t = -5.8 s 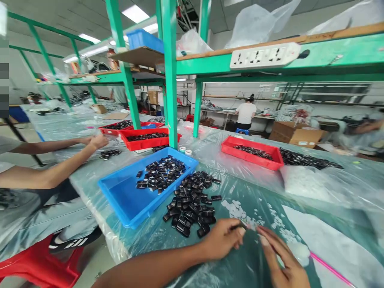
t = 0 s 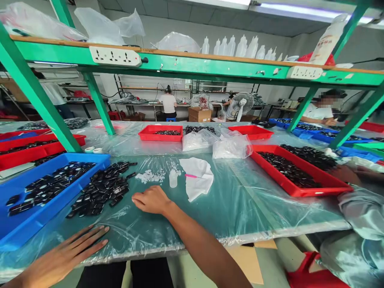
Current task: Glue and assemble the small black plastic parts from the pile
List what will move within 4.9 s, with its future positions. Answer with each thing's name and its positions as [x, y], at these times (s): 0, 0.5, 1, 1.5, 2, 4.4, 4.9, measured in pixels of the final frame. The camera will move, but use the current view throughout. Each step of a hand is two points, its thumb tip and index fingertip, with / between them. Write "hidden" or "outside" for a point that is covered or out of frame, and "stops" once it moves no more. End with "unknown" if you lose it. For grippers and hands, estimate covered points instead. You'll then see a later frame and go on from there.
left hand: [72, 250]/[106, 240] [81, 245]/[109, 240] [82, 252]/[111, 240] [81, 266]/[108, 243] outside/[102, 242] unknown
right hand: [135, 199]/[137, 197] [138, 202]/[139, 201] [134, 207]/[138, 204] [134, 204]/[133, 204] [171, 167]/[171, 164] [184, 168]/[182, 167] [185, 167]/[182, 166]

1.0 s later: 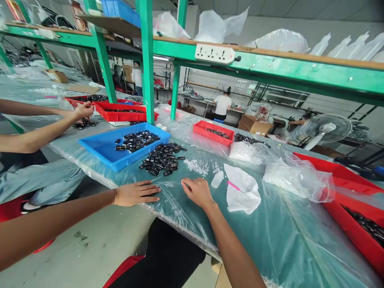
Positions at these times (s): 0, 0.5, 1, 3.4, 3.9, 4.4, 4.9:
left hand: [141, 196]/[159, 200] [139, 205]/[158, 201] [133, 217]/[156, 198] unknown
right hand: [183, 186]/[184, 184] [186, 183]/[184, 183] [228, 169]/[228, 165] [230, 175]/[227, 172] [230, 173]/[228, 171] [230, 174]/[230, 173] [227, 176]/[224, 173]

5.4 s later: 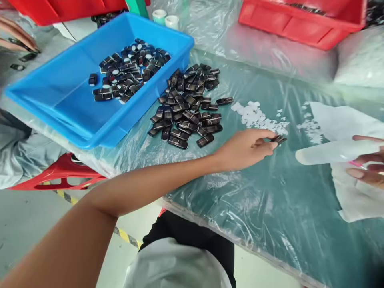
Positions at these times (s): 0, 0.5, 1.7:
translucent glue squeeze bottle: [342, 144] [338, 146] outside
small black plastic part: [278, 140] [273, 136] [268, 130]
left hand: [280, 145]/[288, 149] [274, 138]/[283, 140] [284, 126]/[275, 130]

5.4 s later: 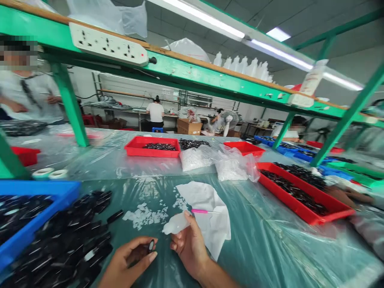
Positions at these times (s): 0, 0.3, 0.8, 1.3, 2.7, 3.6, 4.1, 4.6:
translucent glue squeeze bottle: [177, 223] [175, 229] [175, 230] [173, 232] [176, 231] [176, 236] [176, 243] [179, 240]
small black plastic part: [149, 247] [150, 252] [151, 252] [148, 251] hidden hidden [150, 260] [150, 260]
right hand: [186, 213]/[181, 225] [181, 219]/[179, 229] [179, 218]/[177, 231] [177, 220]/[172, 231] [165, 250]/[174, 232] [166, 251]/[174, 232] [173, 247]/[175, 234] [176, 240]/[180, 230]

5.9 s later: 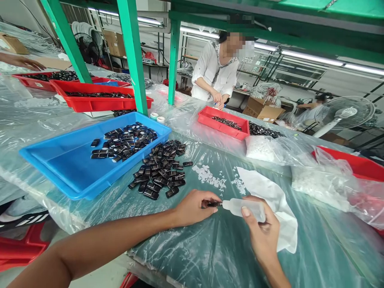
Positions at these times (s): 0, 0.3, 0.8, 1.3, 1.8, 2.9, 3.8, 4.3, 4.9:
translucent glue squeeze bottle: [245, 209] [244, 207] [244, 207] [244, 209] [258, 198] [251, 202] [253, 195] [248, 191] [247, 195]
small black plastic part: [210, 204] [212, 202] [212, 202] [214, 202] [215, 201] [214, 199] [212, 201] [212, 198] [212, 194]
right hand: [243, 208]/[245, 203] [244, 204]/[244, 200] [244, 206]/[244, 201] [243, 207]/[244, 202] [266, 192]/[254, 198] [253, 199]/[248, 198] [268, 194]/[252, 191] [267, 189]/[247, 189] [262, 191]/[248, 194]

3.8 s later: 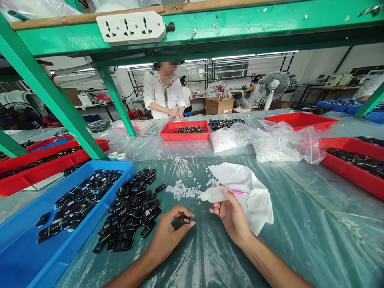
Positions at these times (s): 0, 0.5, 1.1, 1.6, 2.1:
translucent glue squeeze bottle: [214, 194] [210, 193] [209, 197] [210, 204] [210, 206]
small black plastic part: [184, 220] [184, 216] [184, 212] [185, 214] [185, 216]
right hand: [223, 187]/[214, 191] [222, 183]/[211, 191] [218, 187]/[211, 195] [212, 195]/[207, 201] [208, 202]/[207, 199]

